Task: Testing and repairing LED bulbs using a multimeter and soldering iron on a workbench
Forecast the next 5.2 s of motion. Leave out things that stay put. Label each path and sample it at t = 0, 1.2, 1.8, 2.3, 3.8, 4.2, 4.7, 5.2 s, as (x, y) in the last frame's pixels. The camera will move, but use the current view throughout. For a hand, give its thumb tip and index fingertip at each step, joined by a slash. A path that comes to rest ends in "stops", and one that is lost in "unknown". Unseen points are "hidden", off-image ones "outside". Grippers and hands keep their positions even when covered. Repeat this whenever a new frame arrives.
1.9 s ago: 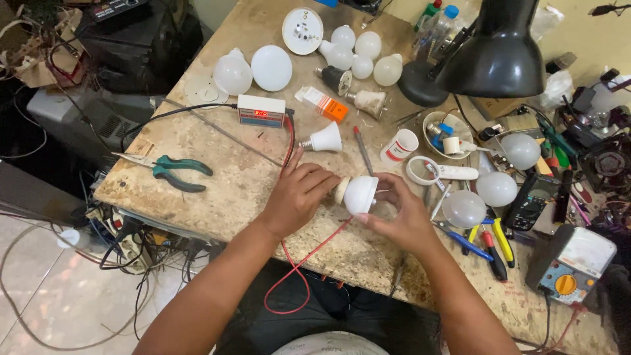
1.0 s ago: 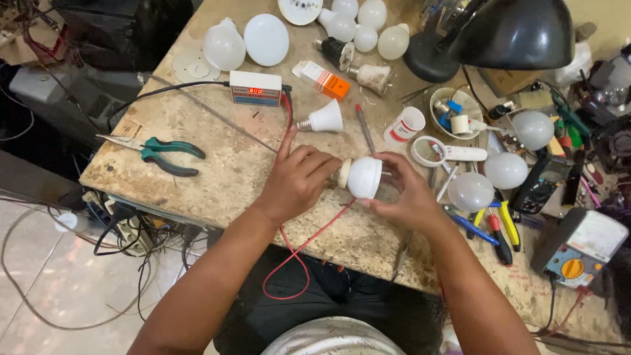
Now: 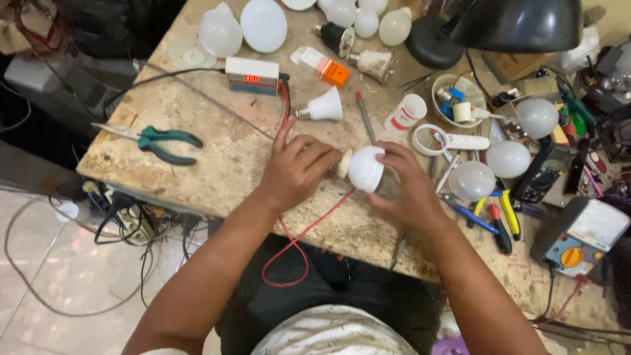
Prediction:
wide white LED bulb without dome: (366, 169) (454, 104) (402, 82) (356, 75) (406, 126) (407, 128) stops
beige corded bulb socket: (342, 164) (338, 153) (338, 133) (341, 139) stops
white plastic bottle with red label: (405, 113) (405, 113) (405, 113) (378, 110) hidden hidden (393, 145) (393, 145)
left hand: (333, 159)/(340, 156) (326, 168)/(335, 139) (333, 152)/(331, 116) (368, 90)/(333, 45) (427, 149)/(399, 91) (429, 153)/(397, 91) (397, 182)/(369, 131) (274, 173)/(254, 159)
right hand: (369, 199)/(378, 160) (436, 126)/(489, 80) (397, 129)/(444, 80) (374, 134)/(382, 105) (407, 152)/(423, 125) (432, 162)/(434, 129) (477, 160)/(476, 151) (569, 157)/(575, 152)

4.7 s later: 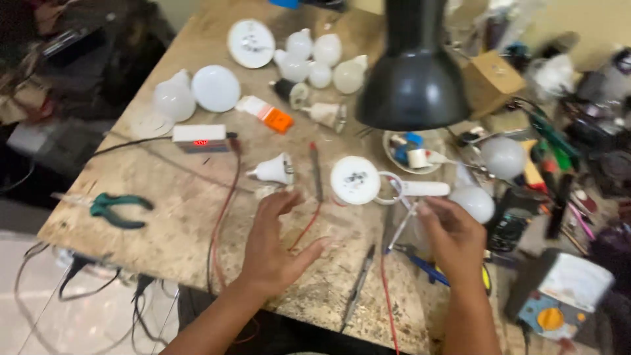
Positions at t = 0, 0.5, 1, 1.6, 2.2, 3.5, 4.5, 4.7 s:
large white domed bulb: (175, 98) (175, 98) (175, 98) (175, 98) (186, 90) (184, 97) (182, 104) (182, 104)
left hand: (327, 241)/(295, 191) (208, 234)/(187, 222) (214, 228)/(201, 221) (185, 114)/(157, 96) (210, 82)/(178, 52) (202, 111)/(168, 85) unknown
right hand: (424, 209)/(425, 199) (524, 204)/(532, 199) (491, 199)/(497, 193) (479, 197)/(480, 193) (468, 203)/(469, 196) (458, 197)/(458, 193) (474, 197)/(474, 196) (479, 197)/(479, 196)

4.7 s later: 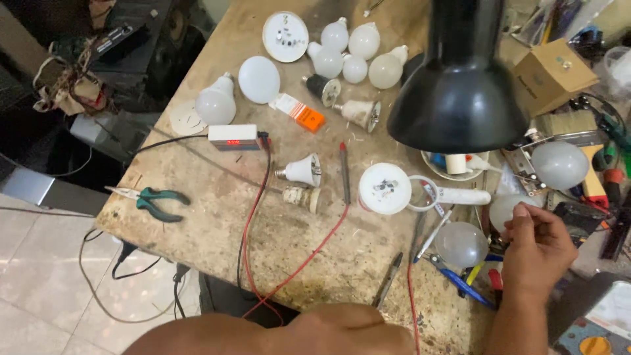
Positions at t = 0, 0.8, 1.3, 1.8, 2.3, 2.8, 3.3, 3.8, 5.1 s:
stained cream LED bulb without dome: (360, 113) (360, 113) (360, 113) (366, 106) (460, 158) (521, 157) (516, 103) hidden hidden
black desk lamp: (459, 91) (459, 91) (459, 91) (459, 91) (459, 91) (502, 43) (505, 30) (504, 48) (503, 63)
left hand: outside (320, 270)/(315, 257) (319, 268)/(316, 259) (313, 273)/(310, 265) (448, 110)/(391, 21) outside outside outside outside
right hand: (522, 207)/(522, 205) (508, 209)/(509, 206) (408, 138)/(424, 93) (370, 126)/(382, 93) (445, 186)/(495, 158) (490, 195)/(602, 177) (489, 123)/(589, 102) (525, 108)/(519, 92) (537, 133)/(479, 111)

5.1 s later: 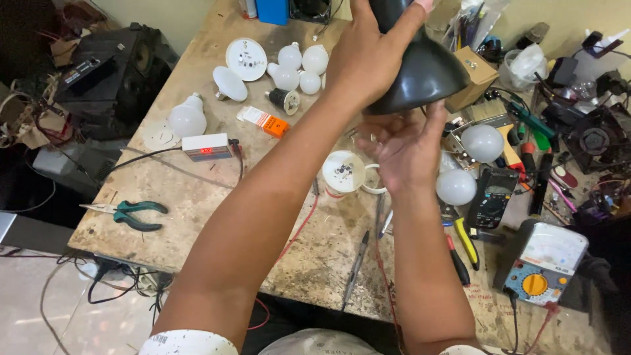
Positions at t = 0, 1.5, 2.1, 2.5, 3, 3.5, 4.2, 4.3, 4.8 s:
small white LED bulb without dome: (277, 173) (277, 173) (277, 173) (277, 173) (277, 173) (279, 169) (269, 141) (273, 147) (271, 148)
black desk lamp: (412, 61) (374, 93) (371, 99) (372, 97) stops
gray test probe with black lead: (357, 262) (357, 262) (357, 262) (357, 262) (367, 265) (450, 251) (407, 262) (408, 264) (425, 266)
left hand: (422, 5)/outside (402, 57)/(384, 41) (413, 77)/(390, 45) unknown
right hand: (438, 103)/(401, 97) (410, 213)/(404, 207) (445, 240)/(443, 232) (407, 259)/(408, 248) (366, 274)/(361, 263) (441, 248)/(437, 237) (400, 264)/(399, 256) (401, 264)/(399, 255) (424, 266)/(419, 256)

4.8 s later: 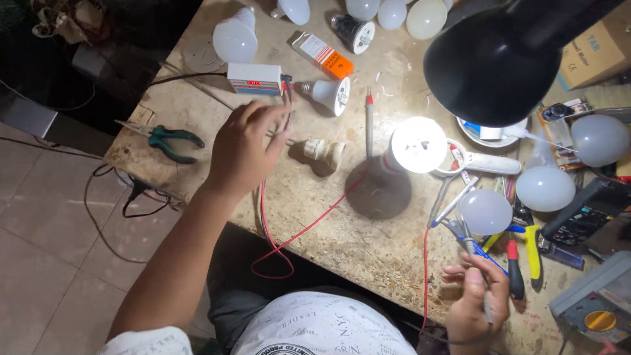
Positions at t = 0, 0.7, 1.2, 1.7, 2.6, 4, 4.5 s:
wide white LED bulb without dome: (418, 145) (418, 145) (418, 145) (418, 145) (426, 127) (413, 129) (416, 130)
gray test probe with red lead: (370, 125) (360, 178) (372, 225) (320, 176) (351, 107) (342, 114) (344, 124)
gray test probe with black lead: (478, 271) (400, 254) (408, 288) (492, 255) (453, 160) (441, 176) (447, 177)
left hand: (289, 136)/(291, 115) (323, 285)/(307, 287) (344, 281)/(346, 260) (348, 169)/(354, 150) (382, 89)/(393, 81) (383, 99)/(390, 90) (392, 110)/(395, 97)
right hand: (478, 273)/(475, 260) (397, 274)/(395, 253) (392, 284)/(391, 280) (473, 257)/(463, 236) (392, 144)/(468, 113) (408, 159)/(439, 143) (410, 161)/(442, 147)

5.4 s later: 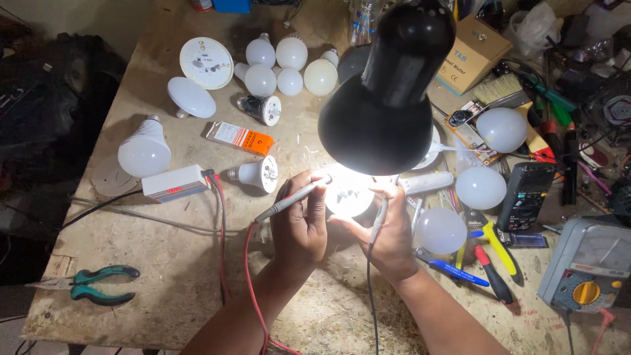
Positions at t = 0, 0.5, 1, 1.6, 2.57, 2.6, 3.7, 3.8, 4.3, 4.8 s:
wide white LED bulb without dome: (349, 192) (344, 195) (347, 191) (344, 179) (341, 224) (340, 216) (334, 201) stops
gray test probe with red lead: (291, 200) (297, 202) (292, 197) (283, 191) (292, 235) (293, 224) (296, 215) (296, 215) (300, 208) (304, 207)
gray test probe with black lead: (381, 217) (384, 214) (402, 211) (392, 209) (383, 213) (379, 211) (406, 208) (409, 212) (393, 218) (394, 215)
left hand: (319, 187)/(320, 179) (327, 191)/(327, 185) (322, 186)/(321, 179) (314, 182)/(318, 175) (320, 229)/(324, 223) (320, 219)/(323, 215) (320, 203)/(316, 200) (320, 203)/(317, 200) (323, 199)/(323, 198) (327, 197)/(324, 196)
right hand: (338, 218)/(377, 186) (332, 217)/(374, 184) (375, 199)/(382, 182) (358, 196)/(376, 182) (349, 238)/(366, 218) (348, 231)/(365, 211) (381, 193)/(388, 182) (379, 195)/(385, 186) (365, 202)/(369, 200) (363, 200)/(364, 197)

